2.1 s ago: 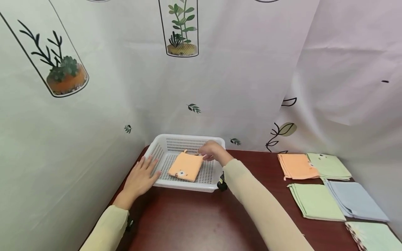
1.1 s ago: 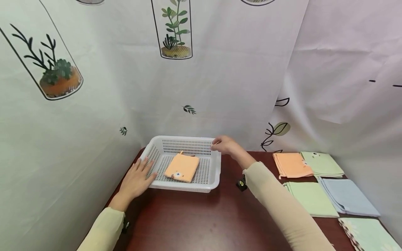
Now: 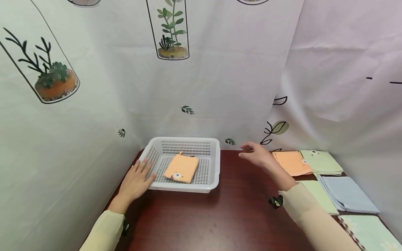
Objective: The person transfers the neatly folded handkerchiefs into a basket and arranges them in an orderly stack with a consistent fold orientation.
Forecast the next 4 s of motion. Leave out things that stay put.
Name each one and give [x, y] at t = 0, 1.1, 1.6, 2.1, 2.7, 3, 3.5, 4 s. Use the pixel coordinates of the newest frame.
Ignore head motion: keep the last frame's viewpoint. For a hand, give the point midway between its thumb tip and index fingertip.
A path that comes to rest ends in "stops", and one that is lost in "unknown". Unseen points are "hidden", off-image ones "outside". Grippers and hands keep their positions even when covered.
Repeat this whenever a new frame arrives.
right hand: [238, 152] [265, 164] [274, 168] [285, 173] [299, 175] [303, 176] [309, 178] [314, 181]

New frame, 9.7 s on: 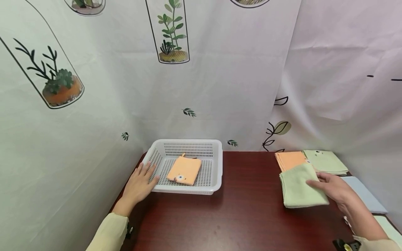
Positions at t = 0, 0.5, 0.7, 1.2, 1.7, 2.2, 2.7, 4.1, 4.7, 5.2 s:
plain light green folded handkerchief: [303, 187] [296, 182] [292, 180] [285, 178] [279, 175] [274, 173] [268, 171] [252, 161] [244, 157] [238, 153]
right hand: [310, 179] [301, 174] [298, 173] [291, 171] [283, 168] [278, 166] [273, 163] [256, 152] [248, 149] [241, 146]

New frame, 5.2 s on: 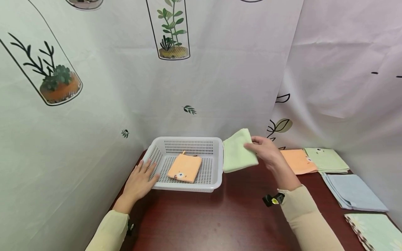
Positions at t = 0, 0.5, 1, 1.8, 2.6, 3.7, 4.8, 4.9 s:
plain light green folded handkerchief: [239, 151] [234, 149] [228, 147] [218, 147] [209, 148] [198, 151] [188, 153] [186, 153]
right hand: [242, 144] [237, 141] [231, 140] [221, 139] [211, 140] [200, 142] [190, 146] [189, 146]

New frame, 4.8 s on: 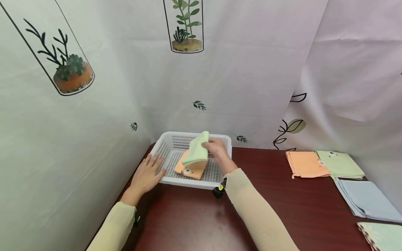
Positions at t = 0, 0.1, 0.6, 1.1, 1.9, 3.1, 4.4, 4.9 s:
plain light green folded handkerchief: [197, 150] [195, 150] [190, 150] [187, 151] [181, 151] [189, 164] stops
right hand: [199, 143] [198, 143] [193, 145] [188, 146] [184, 147] [203, 151] [229, 147] [238, 148]

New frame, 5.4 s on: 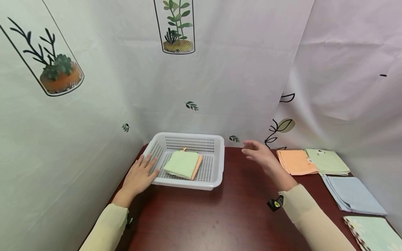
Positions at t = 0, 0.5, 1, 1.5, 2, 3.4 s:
right hand: [242, 148] [254, 148] [268, 148] [283, 148] [296, 149] [314, 157]

